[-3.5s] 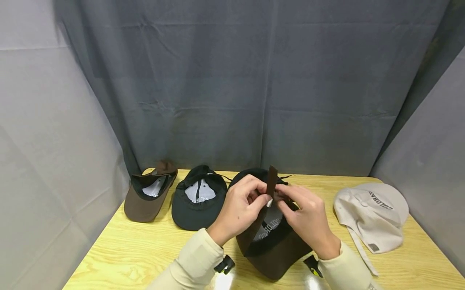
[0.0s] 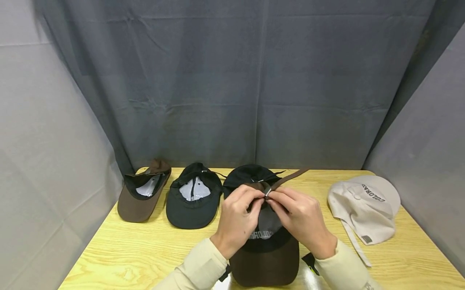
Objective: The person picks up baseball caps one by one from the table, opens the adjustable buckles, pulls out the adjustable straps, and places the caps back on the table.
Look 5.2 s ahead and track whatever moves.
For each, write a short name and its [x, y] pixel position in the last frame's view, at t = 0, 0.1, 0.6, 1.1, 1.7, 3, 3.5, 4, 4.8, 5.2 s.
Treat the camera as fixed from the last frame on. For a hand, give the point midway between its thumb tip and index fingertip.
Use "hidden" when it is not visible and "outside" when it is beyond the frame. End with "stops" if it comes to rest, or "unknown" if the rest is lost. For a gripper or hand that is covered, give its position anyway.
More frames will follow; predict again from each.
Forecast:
brown baseball cap: [264, 235] [263, 235] [263, 238] [262, 237] [262, 241] [261, 241] [262, 240] [262, 243] [261, 244] [260, 246]

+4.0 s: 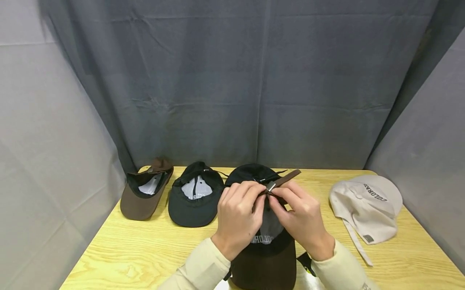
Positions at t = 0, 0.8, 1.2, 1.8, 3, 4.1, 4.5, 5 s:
brown baseball cap: [264, 240] [262, 242] [262, 243] [259, 249] stops

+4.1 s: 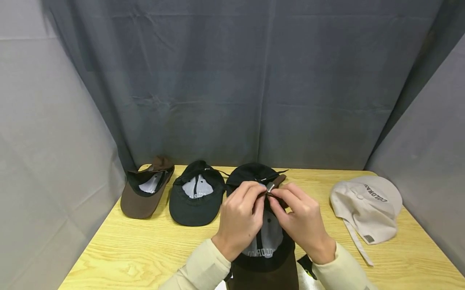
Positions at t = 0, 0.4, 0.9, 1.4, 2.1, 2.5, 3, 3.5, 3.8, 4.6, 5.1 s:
right hand: [275, 193] [277, 192] [278, 193] [278, 193] [278, 194] [282, 193] [280, 195] [282, 194] [281, 195] [285, 192] [280, 199]

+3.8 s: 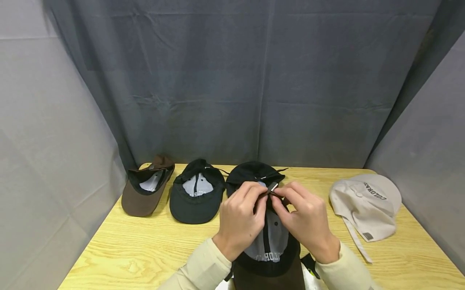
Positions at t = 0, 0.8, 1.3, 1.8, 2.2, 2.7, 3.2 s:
brown baseball cap: [267, 248] [267, 248] [266, 248] [266, 250] [265, 249] [265, 250] [273, 232]
right hand: [280, 192] [285, 190] [279, 196] [278, 197] [278, 196] [277, 198] [287, 183]

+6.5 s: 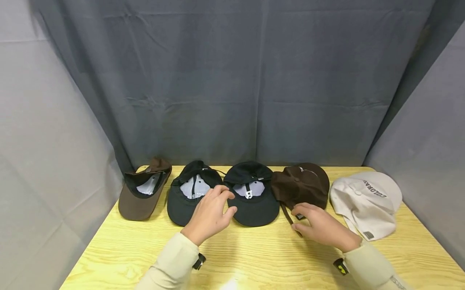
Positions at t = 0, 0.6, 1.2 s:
left hand: [242, 201] [235, 181] unknown

